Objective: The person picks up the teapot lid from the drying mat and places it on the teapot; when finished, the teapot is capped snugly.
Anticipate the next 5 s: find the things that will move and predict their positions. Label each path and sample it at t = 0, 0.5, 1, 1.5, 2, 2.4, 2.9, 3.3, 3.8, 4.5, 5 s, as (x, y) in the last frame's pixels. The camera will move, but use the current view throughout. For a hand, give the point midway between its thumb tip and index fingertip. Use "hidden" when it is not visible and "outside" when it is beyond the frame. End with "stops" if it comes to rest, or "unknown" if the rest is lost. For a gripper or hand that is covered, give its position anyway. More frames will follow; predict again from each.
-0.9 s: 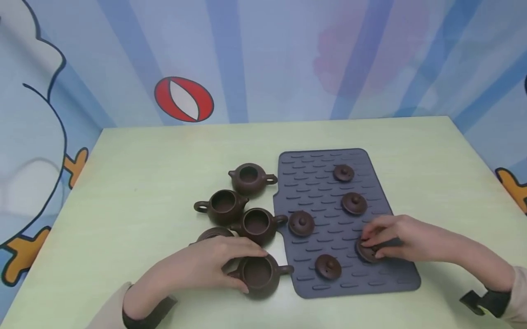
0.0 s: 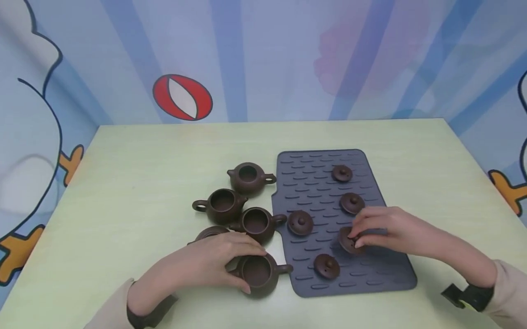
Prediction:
brown clay teapot lid: (352, 240) (283, 264) (256, 271) stops
brown clay teapot lid: (326, 266) (326, 266) (326, 266) (326, 266) (326, 266) (326, 266) (326, 265) (326, 265) (320, 259) (253, 225) (210, 243)
left hand: (258, 264) (257, 265) (256, 266) (254, 265) (223, 240) (213, 238) (216, 239) stops
right hand: (347, 239) (285, 259) (257, 270) (257, 267) (291, 250) (317, 252) (321, 262) (322, 261) (315, 253) (254, 226) (215, 238)

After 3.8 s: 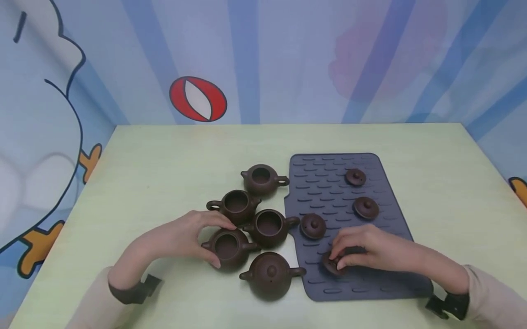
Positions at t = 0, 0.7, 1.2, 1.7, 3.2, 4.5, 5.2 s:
brown clay teapot lid: (333, 262) (268, 227) (225, 243) (226, 245) hidden hidden hidden
brown clay teapot lid: (313, 226) hidden hidden hidden (312, 227) (312, 226) (299, 214)
left hand: (231, 240) (231, 240) (230, 242) (230, 242) (268, 221) stops
right hand: (329, 257) (268, 227) (229, 238) (228, 243) (307, 221) (310, 221) (299, 212)

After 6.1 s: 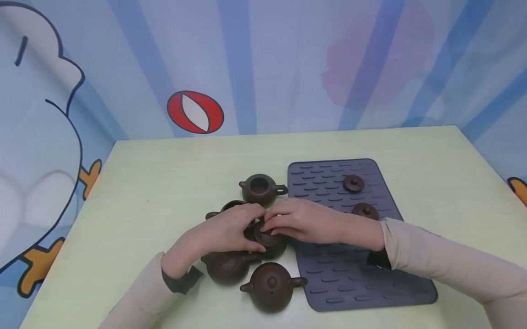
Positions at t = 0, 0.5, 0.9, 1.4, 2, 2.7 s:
left hand: (267, 230) (264, 222) (241, 207) (238, 211) unknown
right hand: (268, 228) (274, 224) (300, 215) (341, 210) (356, 207) (352, 207)

